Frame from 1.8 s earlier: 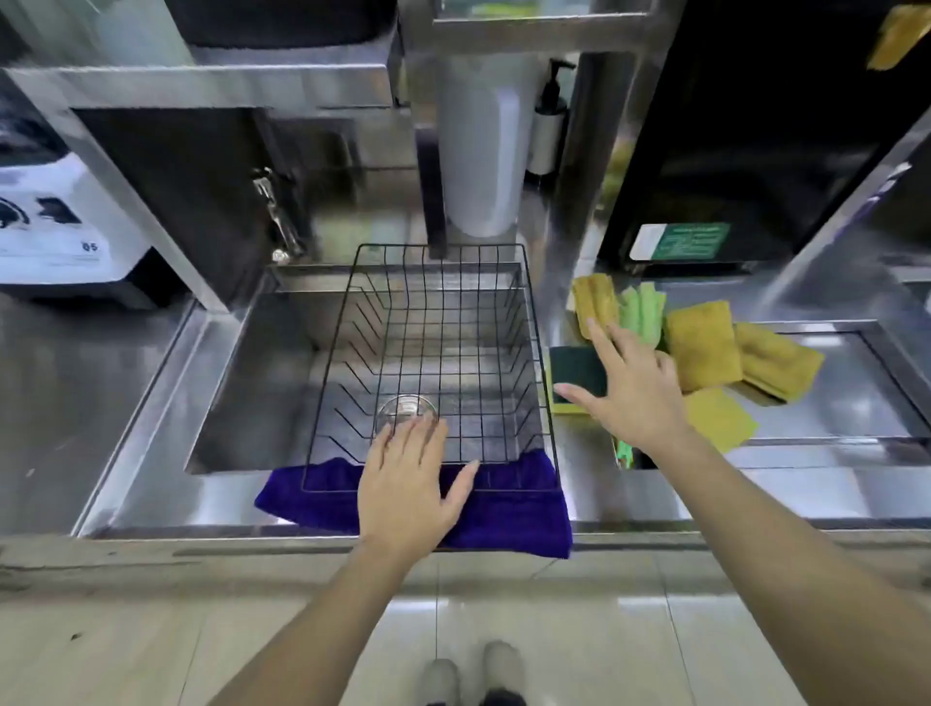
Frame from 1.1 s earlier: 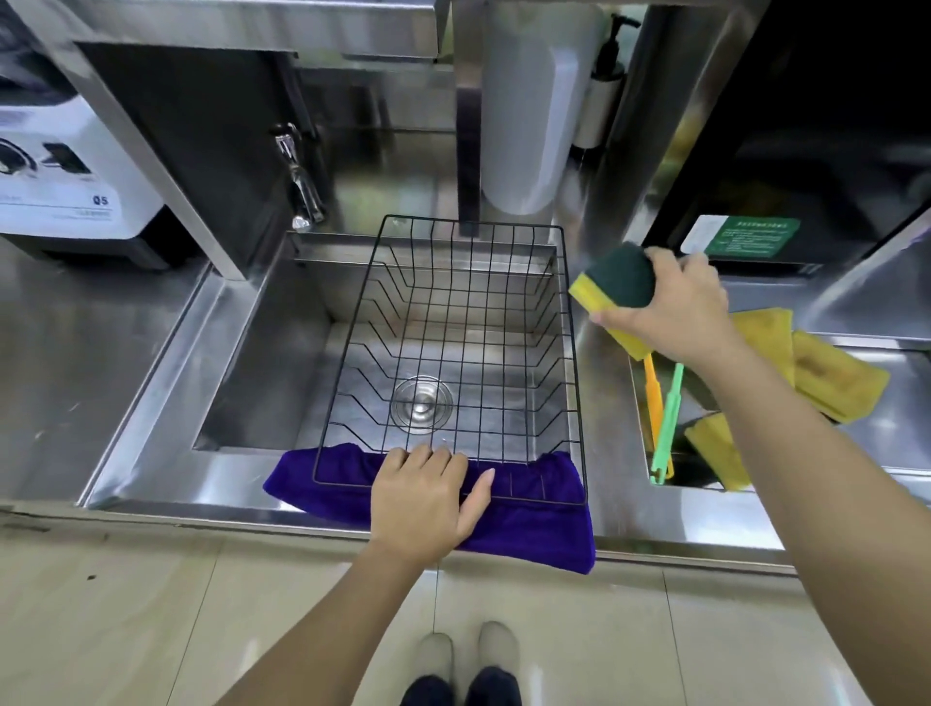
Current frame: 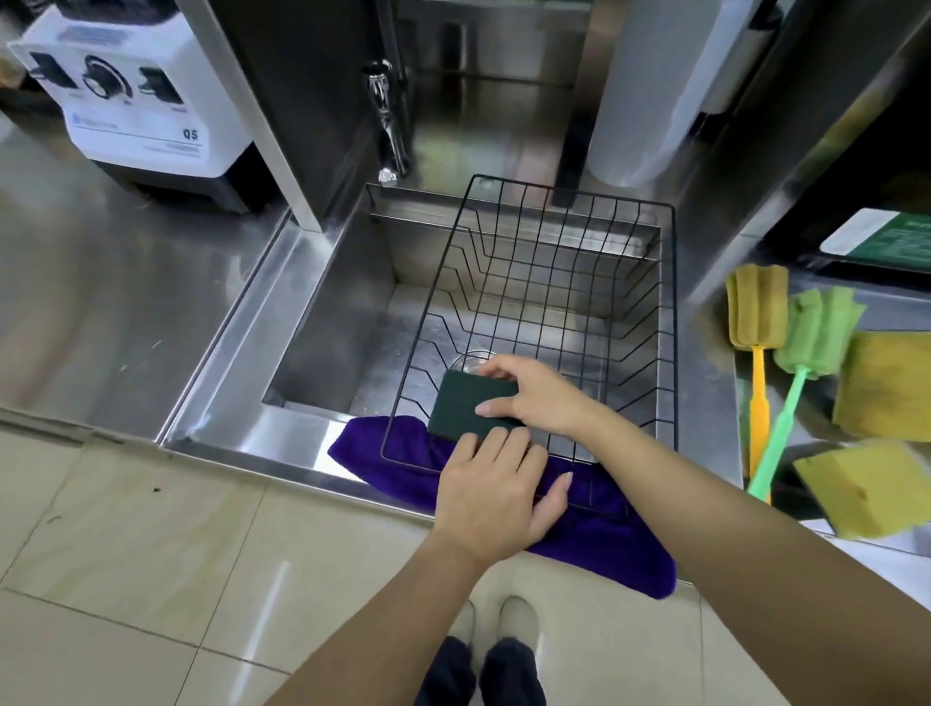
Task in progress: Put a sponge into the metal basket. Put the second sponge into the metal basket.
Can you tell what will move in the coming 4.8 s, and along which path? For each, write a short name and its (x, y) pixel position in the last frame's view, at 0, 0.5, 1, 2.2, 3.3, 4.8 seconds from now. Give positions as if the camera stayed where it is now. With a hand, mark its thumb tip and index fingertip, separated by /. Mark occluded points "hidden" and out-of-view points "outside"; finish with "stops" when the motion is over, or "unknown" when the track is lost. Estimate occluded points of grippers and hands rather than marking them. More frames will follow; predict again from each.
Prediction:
green and yellow sponge: (867, 488) (867, 488) (867, 488) (664, 357) (503, 352) (496, 351)
left hand: (561, 457)/(523, 456) (558, 453)/(517, 463) (647, 492)/(588, 485) (557, 454)/(511, 445) (552, 456)/(522, 444) (667, 493)/(603, 474)
right hand: (477, 409)/(473, 379) (508, 392)/(513, 358) (769, 388)/(787, 365) (663, 358)/(712, 334) (526, 349)/(538, 340) (828, 362)/(872, 331)

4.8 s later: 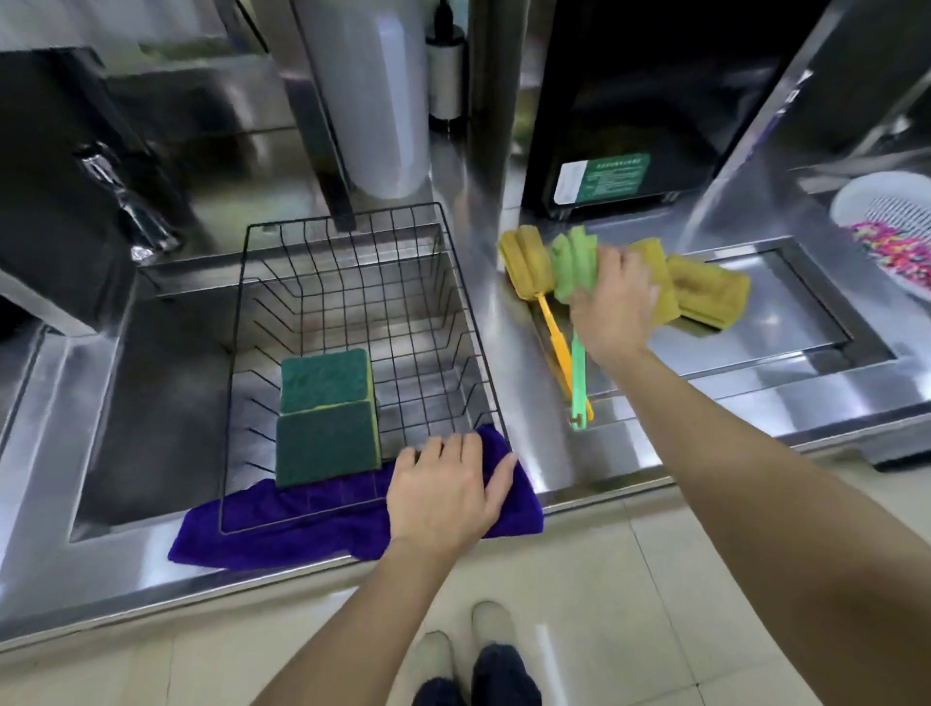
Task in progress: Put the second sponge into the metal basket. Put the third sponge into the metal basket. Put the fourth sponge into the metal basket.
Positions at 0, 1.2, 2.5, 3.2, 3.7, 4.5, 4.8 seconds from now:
green and yellow sponge: (650, 282) (581, 201) (339, 323) (326, 334) stops
left hand: (503, 443)/(457, 451) (386, 439)/(360, 460) (377, 449)/(366, 477) (374, 447)/(362, 479) (431, 454)/(398, 471) (513, 440)/(473, 461) (512, 442)/(471, 455)
right hand: (585, 288)/(604, 254) (600, 212)/(592, 222) (349, 307)/(367, 290) (340, 336)/(357, 288) (459, 322)/(461, 302) (699, 328)/(726, 276) (711, 332)/(753, 289)

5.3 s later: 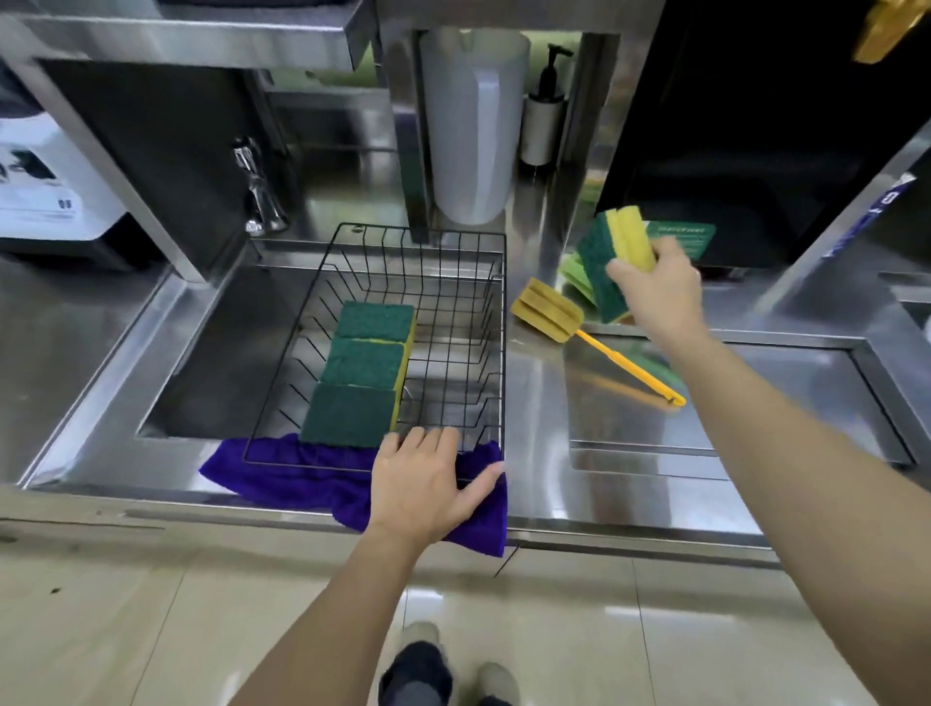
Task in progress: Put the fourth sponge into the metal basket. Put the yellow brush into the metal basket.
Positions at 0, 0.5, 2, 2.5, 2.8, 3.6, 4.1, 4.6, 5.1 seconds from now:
green and yellow sponge: (617, 262) (434, 283) (384, 285) stops
yellow sponge brush: (589, 338) (589, 338) (589, 338) (589, 338) (574, 355) (501, 286) (428, 343) (422, 349) (424, 349)
left hand: (495, 451)/(445, 455) (383, 415)/(360, 446) (381, 425)/(360, 448) (380, 421)/(360, 447) (378, 422)/(359, 447) (378, 423)/(362, 449) (379, 423)/(365, 448) (380, 425)/(364, 450) (477, 452)/(443, 464)
right hand: (611, 261)/(628, 254) (435, 275)/(446, 257) (416, 276)/(432, 267) (523, 329)/(575, 284) (562, 363)/(583, 330) (491, 283)/(525, 242) (418, 352)/(446, 304) (414, 358)/(437, 311) (515, 307)/(520, 297)

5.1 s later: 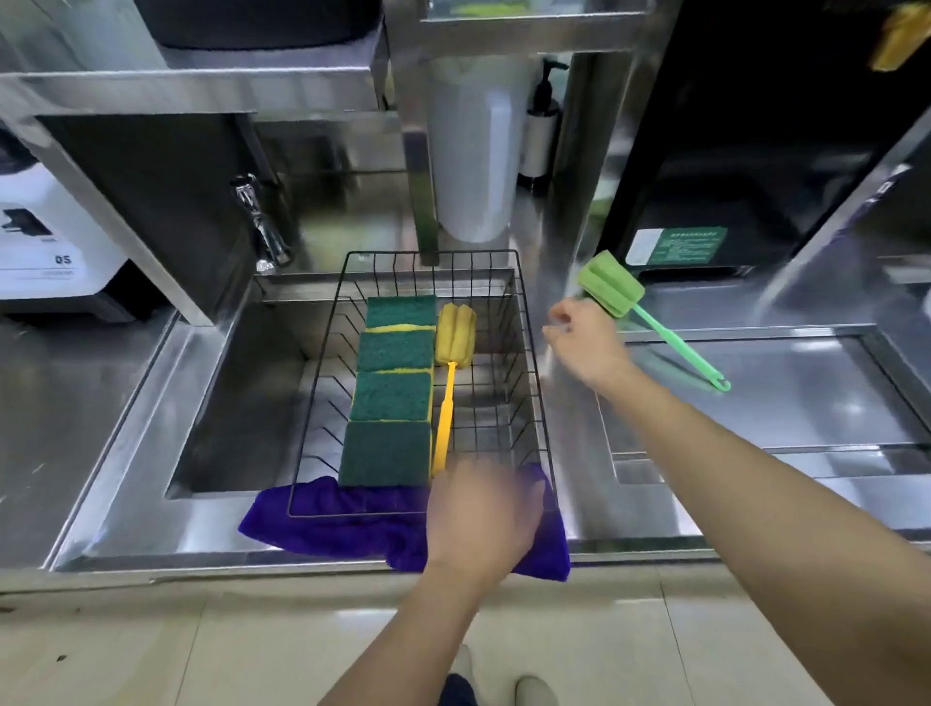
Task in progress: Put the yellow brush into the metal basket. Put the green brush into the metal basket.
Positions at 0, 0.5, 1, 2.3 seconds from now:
green sponge brush: (644, 314) (642, 312) (629, 312) (474, 363)
left hand: (530, 480)/(494, 494) (548, 482)/(510, 490) (550, 479)/(512, 488) (471, 464)/(450, 485)
right hand: (546, 326)/(548, 315) (655, 370)/(686, 331) (654, 378)/(665, 387) (469, 443)/(479, 456)

